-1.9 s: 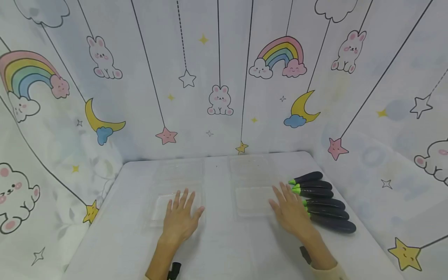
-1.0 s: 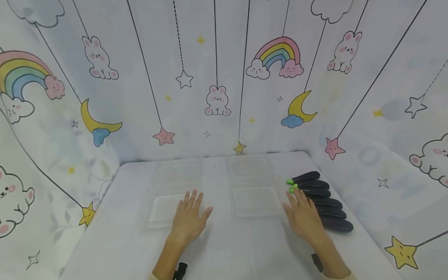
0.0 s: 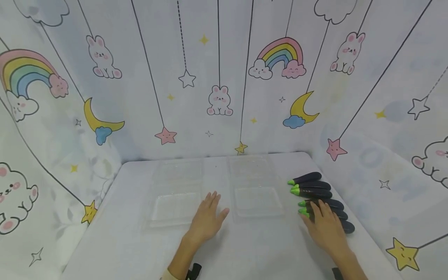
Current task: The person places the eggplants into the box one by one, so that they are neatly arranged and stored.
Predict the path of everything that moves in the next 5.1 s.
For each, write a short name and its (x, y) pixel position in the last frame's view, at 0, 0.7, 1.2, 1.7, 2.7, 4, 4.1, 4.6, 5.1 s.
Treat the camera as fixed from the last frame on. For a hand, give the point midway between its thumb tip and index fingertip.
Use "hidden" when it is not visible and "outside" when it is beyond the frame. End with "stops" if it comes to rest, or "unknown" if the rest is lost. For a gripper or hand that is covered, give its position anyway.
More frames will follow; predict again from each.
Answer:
dark purple eggplant with green stem: (339, 214) (339, 214) (339, 214) (339, 214) (315, 215) (298, 206) (296, 204) (284, 200) (275, 196)
left hand: (224, 203) (230, 202) (233, 203) stops
right hand: (309, 209) (319, 218) (327, 223) (329, 226) (331, 225) (320, 210) (318, 208) (307, 202) (298, 199)

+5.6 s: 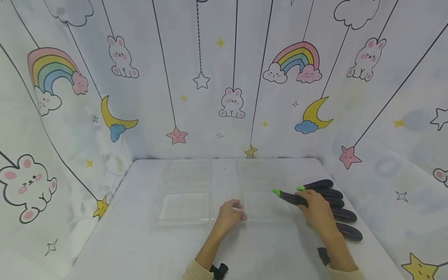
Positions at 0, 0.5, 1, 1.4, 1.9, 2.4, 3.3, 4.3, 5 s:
dark purple eggplant with green stem: (295, 200) (289, 197) (282, 194) (275, 192) (270, 192) stops
right hand: (301, 200) (294, 198) (287, 194) (281, 192) (276, 193) (274, 194) (273, 194) (282, 194) (295, 200)

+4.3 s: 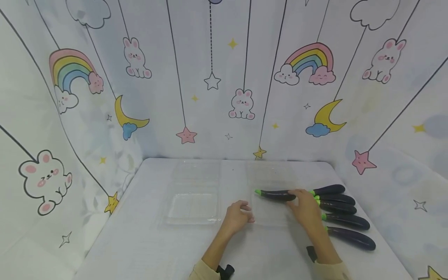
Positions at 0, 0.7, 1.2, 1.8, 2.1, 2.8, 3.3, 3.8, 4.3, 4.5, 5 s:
dark purple eggplant with green stem: (349, 237) (349, 237) (349, 237) (349, 237) (349, 237) (343, 235) (343, 233) (342, 227) (339, 221) (335, 219) (326, 215)
right hand: (291, 198) (305, 204) (318, 214) (334, 225) (340, 231) (345, 239) (346, 236) (344, 228) (341, 222) (338, 220) (329, 215)

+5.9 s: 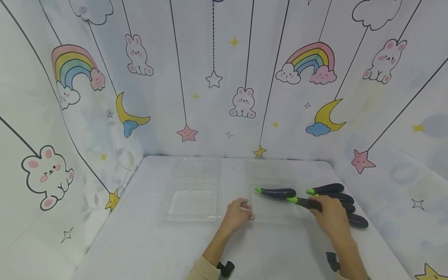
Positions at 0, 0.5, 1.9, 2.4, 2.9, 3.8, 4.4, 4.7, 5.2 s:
dark purple eggplant with green stem: (311, 205) (301, 200) (280, 197) (278, 200) (277, 201) stops
right hand: (314, 205) (302, 201) (283, 198) (281, 200) (280, 202) (286, 199) (306, 198) (317, 203) (330, 210)

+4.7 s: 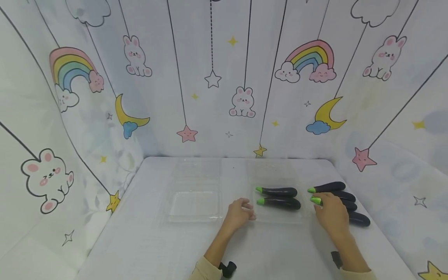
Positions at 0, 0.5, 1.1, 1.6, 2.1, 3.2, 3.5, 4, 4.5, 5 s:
dark purple eggplant with green stem: (356, 219) (356, 219) (356, 219) (341, 216) (341, 217) (340, 215) (338, 213) (331, 208) (315, 205) (303, 205)
right hand: (318, 202) (331, 209) (343, 214) (345, 217) (345, 218) (341, 217) (340, 213) (333, 209) (316, 205) (303, 205)

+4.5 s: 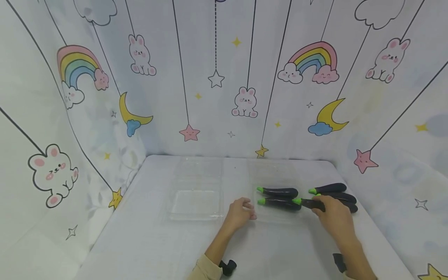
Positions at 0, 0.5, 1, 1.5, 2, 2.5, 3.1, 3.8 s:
dark purple eggplant with green stem: (316, 205) (304, 204) (292, 203) (282, 205) (280, 208) (280, 212) stops
right hand: (317, 206) (304, 205) (293, 203) (283, 206) (281, 210) (278, 213) (278, 212) (282, 202)

